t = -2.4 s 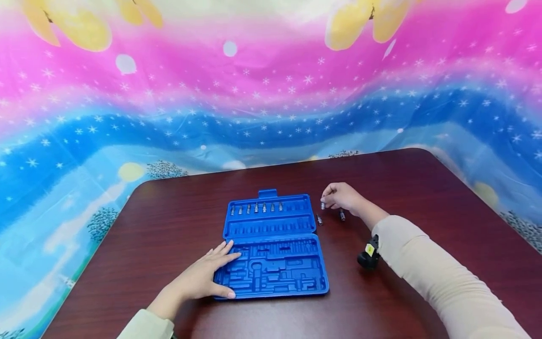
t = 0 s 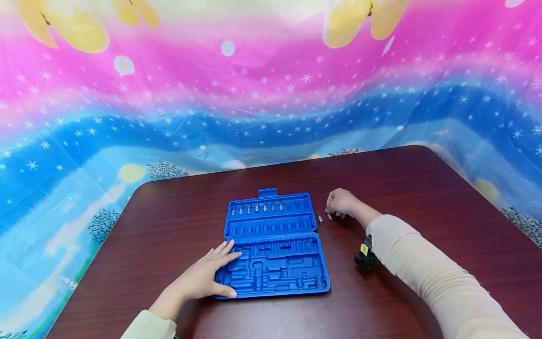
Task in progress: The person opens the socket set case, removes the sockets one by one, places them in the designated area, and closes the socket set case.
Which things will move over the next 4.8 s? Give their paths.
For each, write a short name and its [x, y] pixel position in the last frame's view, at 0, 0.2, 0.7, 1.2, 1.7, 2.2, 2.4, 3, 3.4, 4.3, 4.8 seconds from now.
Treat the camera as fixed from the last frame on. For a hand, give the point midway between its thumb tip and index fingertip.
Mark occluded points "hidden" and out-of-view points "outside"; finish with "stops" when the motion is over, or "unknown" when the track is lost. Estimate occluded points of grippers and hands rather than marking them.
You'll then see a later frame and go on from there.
small silver bit socket: [281, 206] [281, 206] [281, 206] [281, 206] [281, 206] [281, 207] [281, 207] [280, 207] [280, 207] [302, 201] [327, 202]
right hand: [332, 210] [334, 209] [321, 203] [297, 202] [284, 202] [283, 202] [282, 201] [283, 201] [280, 201] [304, 195] [329, 195]

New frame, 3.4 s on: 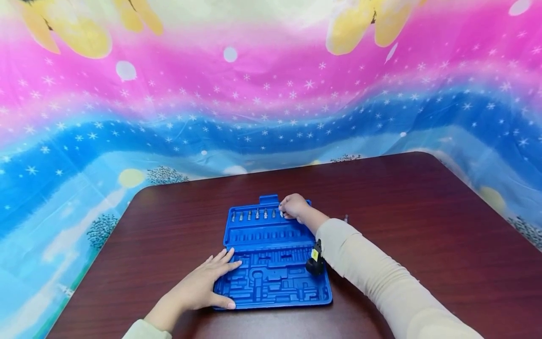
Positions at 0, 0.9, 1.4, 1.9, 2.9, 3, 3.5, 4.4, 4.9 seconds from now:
small silver bit socket: [281, 214] [304, 208] [329, 209] [348, 215] [355, 223] [357, 223] [357, 224] hidden hidden
right hand: [282, 207] [306, 201] [331, 202] [349, 208] [357, 219] [357, 219] [358, 219] [336, 210] [302, 210]

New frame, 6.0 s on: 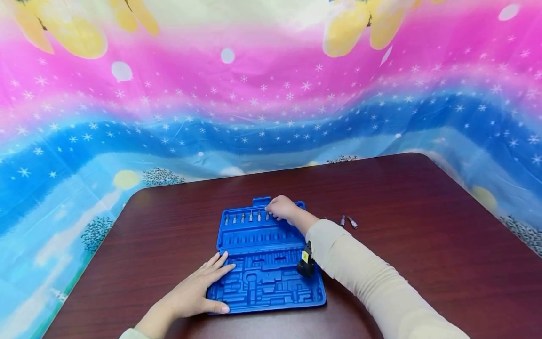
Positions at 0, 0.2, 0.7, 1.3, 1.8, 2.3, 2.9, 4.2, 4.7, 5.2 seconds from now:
small silver bit socket: [267, 216] [267, 215] [267, 216] [267, 216] [268, 210] [280, 212] [322, 207] [365, 219] [363, 221] [361, 222]
right hand: [268, 210] [268, 208] [268, 210] [267, 211] [271, 204] [283, 204] [325, 199] [366, 212] stops

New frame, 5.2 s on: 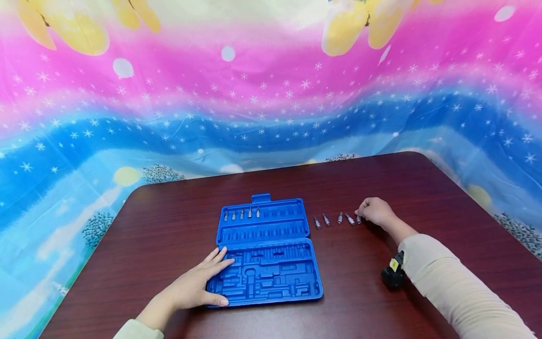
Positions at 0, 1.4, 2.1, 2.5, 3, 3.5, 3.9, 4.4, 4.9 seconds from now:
right hand: [364, 213] [351, 202] [295, 210] [273, 208] [263, 210] [258, 207] [258, 208] [259, 205] [265, 197]

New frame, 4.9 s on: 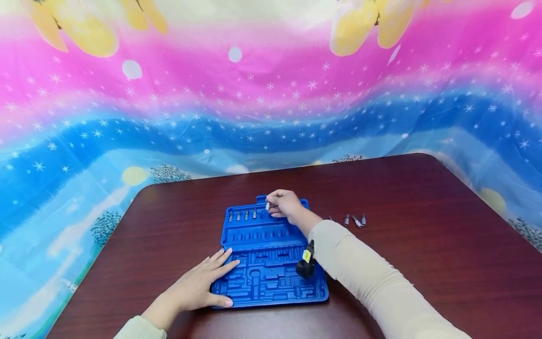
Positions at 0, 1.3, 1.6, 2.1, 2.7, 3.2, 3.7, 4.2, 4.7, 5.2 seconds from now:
small silver bit socket: [268, 205] [351, 206] [367, 210] [375, 219] [372, 222] stops
right hand: [271, 198] [355, 200] [371, 204] [378, 214] [375, 219] [374, 217] [367, 209] [341, 208] [290, 212] [260, 214]

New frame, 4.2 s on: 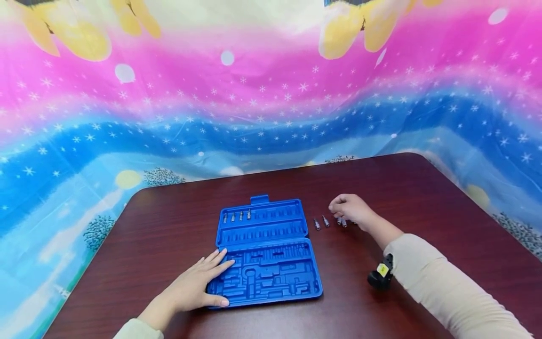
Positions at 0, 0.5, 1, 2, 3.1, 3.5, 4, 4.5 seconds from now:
small silver bit socket: [249, 216] [249, 216] [249, 216] [248, 215] [248, 214] [250, 207] [273, 200] [304, 196]
right hand: [333, 206] [284, 211] [255, 214] [252, 208] [249, 208] [253, 201] [276, 194] [307, 191]

